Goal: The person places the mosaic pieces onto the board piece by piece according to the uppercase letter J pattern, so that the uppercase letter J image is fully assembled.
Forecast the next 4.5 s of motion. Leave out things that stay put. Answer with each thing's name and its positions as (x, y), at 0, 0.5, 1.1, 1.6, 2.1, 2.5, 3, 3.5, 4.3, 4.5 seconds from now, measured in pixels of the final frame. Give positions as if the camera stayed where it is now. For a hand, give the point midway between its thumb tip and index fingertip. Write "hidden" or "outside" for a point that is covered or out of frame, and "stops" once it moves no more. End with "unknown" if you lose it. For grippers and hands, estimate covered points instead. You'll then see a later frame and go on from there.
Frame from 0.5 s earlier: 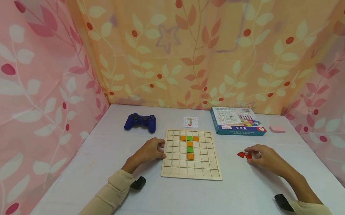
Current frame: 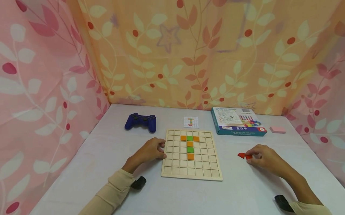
red quarter-circle mosaic piece: (249, 157) (233, 155) (205, 157) (193, 160) (191, 162) stops
right hand: (246, 159) (230, 158) (202, 160) (189, 164) (189, 165) (189, 165) (194, 163) (216, 159) (241, 160) (241, 159)

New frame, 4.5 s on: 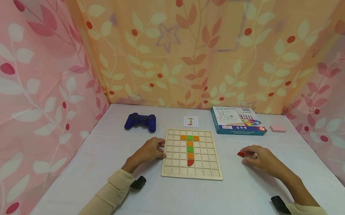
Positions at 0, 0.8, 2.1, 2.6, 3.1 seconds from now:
red quarter-circle mosaic piece: (241, 154) (237, 153) (197, 158) (184, 161) (182, 161)
right hand: (241, 159) (236, 156) (194, 160) (182, 163) (180, 165)

